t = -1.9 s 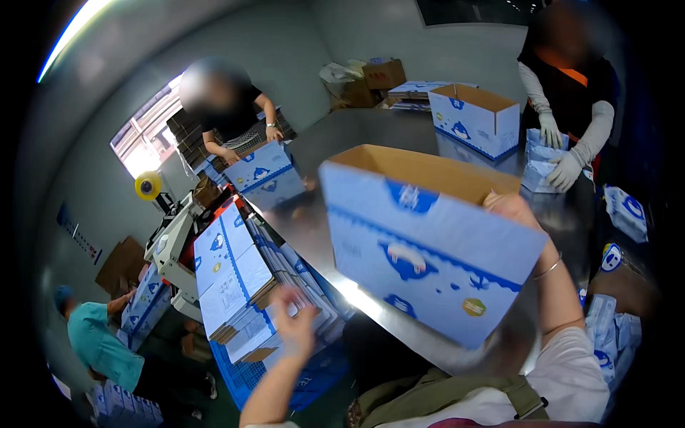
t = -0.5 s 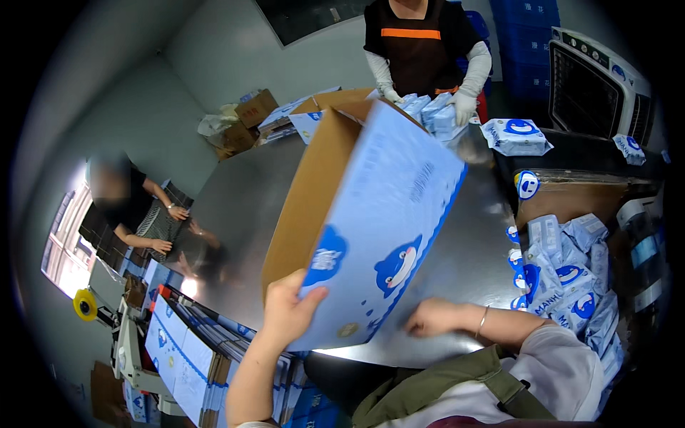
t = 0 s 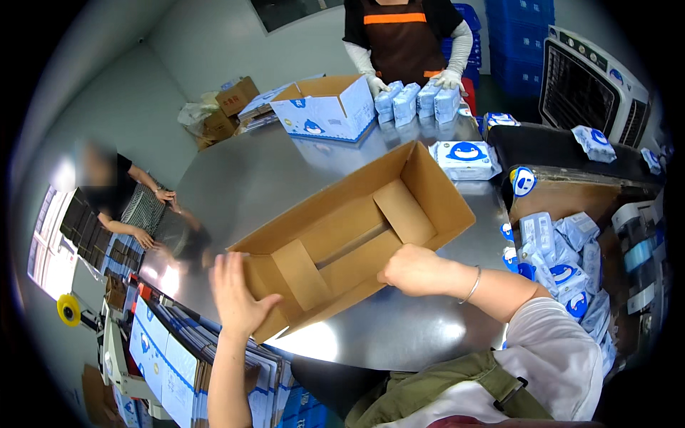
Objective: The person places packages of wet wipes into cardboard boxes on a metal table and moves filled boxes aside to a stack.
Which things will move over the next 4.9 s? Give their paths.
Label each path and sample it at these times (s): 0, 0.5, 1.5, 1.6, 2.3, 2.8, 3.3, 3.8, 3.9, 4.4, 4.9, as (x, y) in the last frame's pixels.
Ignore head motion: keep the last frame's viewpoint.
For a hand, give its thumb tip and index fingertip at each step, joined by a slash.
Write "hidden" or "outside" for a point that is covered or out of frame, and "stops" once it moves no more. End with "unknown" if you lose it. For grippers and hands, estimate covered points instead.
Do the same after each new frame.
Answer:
blue printed cardboard box: (348, 241) (323, 236) (303, 231) (307, 233) (325, 211) (299, 230) stops
pack of wet wipes: (463, 159) (463, 159) (433, 220) (433, 228) (399, 304) (402, 293) (387, 274) (384, 276) (385, 274) (377, 334) (389, 310)
pack of wet wipes: (594, 143) (594, 143) (440, 176) (438, 186) (270, 270) (261, 282) stops
pack of wet wipes: (651, 160) (651, 160) (651, 160) (651, 160) (651, 160) (651, 160) (651, 160) (452, 151) (451, 149) (412, 295) (393, 274)
pack of wet wipes: hidden hidden (622, 156) (622, 156) (622, 156) (622, 156) (622, 156) (459, 125) (454, 126) (442, 251) (396, 246)
left hand: (270, 296)/(238, 254) (240, 245)/(235, 246) (233, 260)/(227, 262) (234, 258)/(228, 261) (237, 246)/(237, 251) (243, 230)/(239, 217) (387, 291)/(384, 254) (387, 291)/(385, 258) (387, 290)/(386, 256) (368, 339)/(382, 315) (382, 326)/(395, 297)
right hand: (397, 282)/(396, 282) (378, 245)/(355, 232) (456, 198)/(433, 164) (457, 207)/(435, 173) (290, 254)/(286, 246) (436, 294)/(404, 267) (445, 209)/(438, 182) (465, 150)/(450, 120) (456, 151)/(437, 124) (448, 296)/(426, 256) (388, 249)/(381, 222)

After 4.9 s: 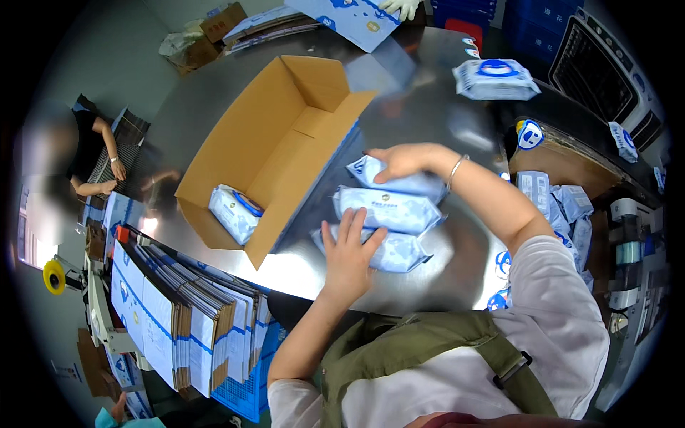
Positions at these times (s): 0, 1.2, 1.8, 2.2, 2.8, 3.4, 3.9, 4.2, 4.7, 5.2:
blue printed cardboard box: (273, 158) (273, 158) (273, 158) (271, 201) (199, 202) (109, 202) stops
blue printed cardboard box: hidden (142, 320) (142, 320) (142, 320) (145, 313) (133, 308) (244, 214) (294, 214) (332, 187) (360, 176)
pack of wet wipes: (375, 248) (364, 272) (247, 180) (254, 209) (189, 190) hidden hidden hidden hidden hidden
pack of wet wipes: (236, 213) (236, 213) (236, 213) (225, 225) (171, 194) hidden hidden hidden hidden hidden
pack of wet wipes: (387, 210) (382, 238) (246, 164) (241, 214) (178, 207) hidden hidden hidden hidden hidden
pack of wet wipes: (396, 177) (411, 208) (193, 185) (274, 195) (161, 231) hidden hidden hidden hidden hidden
pack of wet wipes: (496, 79) (430, 166) (298, 99) (343, 159) (249, 181) hidden hidden hidden hidden hidden
left hand: (366, 265)/(382, 234) (363, 271)/(356, 260) (258, 180)/(243, 185) (274, 263)/(266, 238) (167, 355)/(167, 377) (142, 353)/(147, 360) (333, 331)/(324, 321) (179, 288)/(147, 243) (268, 200)/(233, 175) (355, 263)/(337, 245)
right hand: (378, 180)/(371, 150) (453, 161)/(432, 149) (330, 101)/(330, 91) (439, 218)/(429, 178) (279, 234)/(277, 181) (318, 264)/(305, 249) (357, 104)/(342, 127) (374, 218)/(397, 202) (357, 103)/(354, 77) (463, 232)/(437, 162)

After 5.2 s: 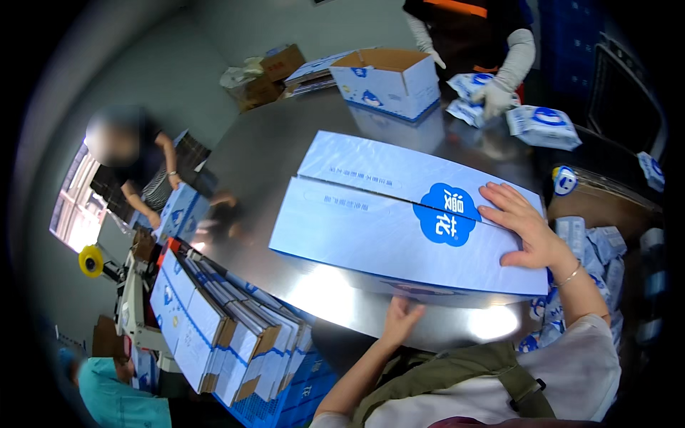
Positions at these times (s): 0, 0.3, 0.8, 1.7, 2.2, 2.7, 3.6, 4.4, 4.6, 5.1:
blue printed cardboard box: (412, 219) (436, 181) (385, 227) (350, 217) (347, 216) (346, 218) (352, 222) (362, 218) (353, 215) (343, 208)
pack of wet wipes: hidden hidden hidden hidden hidden hidden (493, 177) (308, 258) stops
left hand: (399, 302)/(384, 284) (380, 260)/(375, 250) (303, 236)/(290, 217) (268, 238)/(262, 239) (265, 237)/(255, 240) (263, 240)/(254, 241) (266, 239)/(257, 240) (270, 234)/(272, 233) (257, 231)/(256, 231) (422, 287)/(409, 264)
right hand: (497, 269)/(477, 208) (458, 266)/(452, 251) (420, 257)/(410, 255) (404, 291)/(393, 273) (426, 375)/(435, 374) (453, 348)/(452, 348) (502, 185)/(490, 164) (363, 282)/(349, 259) (425, 298)/(415, 275) (538, 179)/(533, 142)

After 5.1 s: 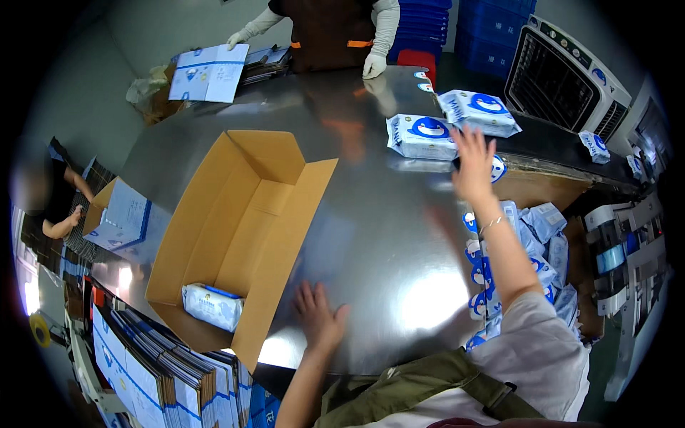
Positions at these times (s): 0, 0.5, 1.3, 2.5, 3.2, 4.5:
pack of wet wipes: (423, 136) (417, 149) (401, 278) (368, 347) (377, 345) (153, 265)
pack of wet wipes: (478, 112) (408, 116) (397, 242) (370, 298) (370, 297) (215, 198)
pack of wet wipes: (594, 147) (594, 147) (594, 147) (594, 147) (401, 210) hidden
pack of wet wipes: hidden (613, 163) (613, 163) (490, 109) (411, 173) hidden
left hand: (346, 308)/(327, 287) (342, 307)/(319, 289) (370, 326)/(346, 292) (355, 350)/(355, 301) (352, 345)/(362, 304) (202, 296)/(180, 263)
right hand: (462, 172)/(453, 133) (430, 133)/(411, 101) (403, 271)/(383, 221) (503, 136)/(492, 98) (429, 211)/(405, 173) (434, 106)/(410, 67)

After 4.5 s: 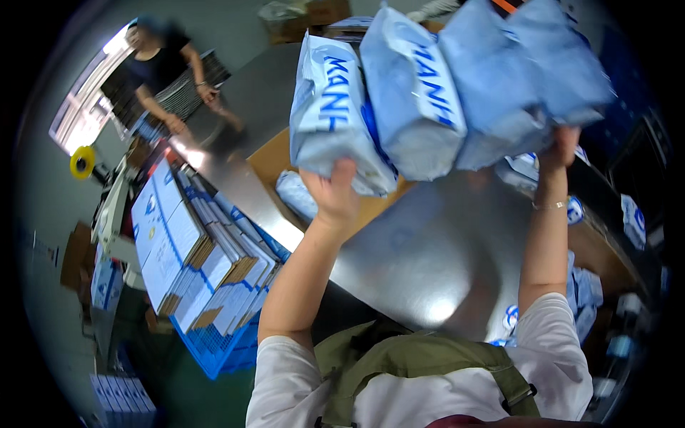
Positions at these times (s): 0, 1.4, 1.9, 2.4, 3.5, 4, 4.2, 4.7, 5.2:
blue printed cardboard box: (321, 187) (237, 140) (189, 121) (189, 121) (189, 121) (189, 121) (189, 121) hidden hidden
blue printed cardboard box: (163, 235) (166, 237) (161, 203) (394, 191) (426, 204) (450, 182) (396, 197) (417, 232) (361, 174)
pack of wet wipes: (296, 195) (213, 132) hidden hidden hidden hidden hidden hidden hidden
pack of wet wipes: (334, 112) (242, 129) hidden hidden hidden hidden hidden hidden hidden
pack of wet wipes: (412, 96) (257, 131) hidden hidden hidden hidden hidden hidden hidden
pack of wet wipes: (492, 86) (251, 138) hidden hidden hidden hidden hidden hidden hidden
pack of wet wipes: (559, 64) (249, 144) hidden hidden hidden hidden hidden hidden hidden
left hand: (343, 164)/(328, 136) (168, 278)/(154, 296) (144, 250)/(146, 256) (324, 301)/(317, 285) (294, 216)/(285, 198) (398, 228)/(402, 208) (368, 227)/(363, 214) (332, 229)/(324, 194) (278, 181)/(268, 178)
right hand: (554, 125)/(546, 92) (340, 197)/(340, 178) (355, 231)/(350, 217) (481, 124)/(473, 146) (473, 247)/(478, 192) (436, 257)/(424, 264) (408, 310)/(409, 303) (447, 284)/(448, 280) (391, 258)/(394, 217)

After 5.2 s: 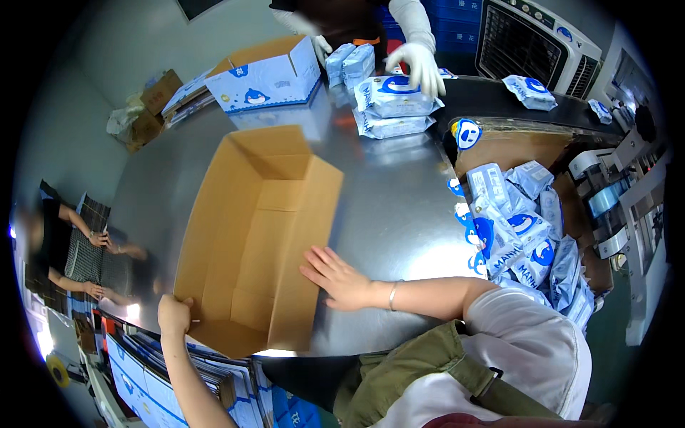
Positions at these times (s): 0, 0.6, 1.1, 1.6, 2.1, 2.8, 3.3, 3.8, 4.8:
blue printed cardboard box: (257, 241) (244, 240) (238, 243) (252, 242) (251, 229) (271, 235) (242, 242) (228, 244) (228, 244)
pack of wet wipes: (530, 92) (530, 92) (530, 92) (392, 123) (361, 169) (235, 319) (209, 308) stops
pack of wet wipes: (599, 111) (599, 111) (599, 111) (599, 111) (599, 111) (599, 111) (599, 111) (599, 111) (350, 315)
pack of wet wipes: hidden hidden (576, 104) (576, 104) (576, 104) (576, 104) (576, 104) (392, 97) (354, 272)
left hand: (193, 300)/(184, 301) (184, 303)/(176, 306) (181, 303)/(173, 306) (185, 307)/(177, 310) (187, 297)/(177, 297) (190, 287)/(189, 289) (168, 267)/(151, 255) (347, 293)/(325, 276) (307, 272)/(303, 278)
right hand: (332, 299)/(306, 265) (327, 286)/(298, 256) (328, 271)/(300, 242) (393, 138)/(381, 113) (380, 121)/(361, 134) (225, 300)/(231, 289) (371, 264)/(356, 244) (405, 108)/(382, 81) (336, 258)/(334, 249)

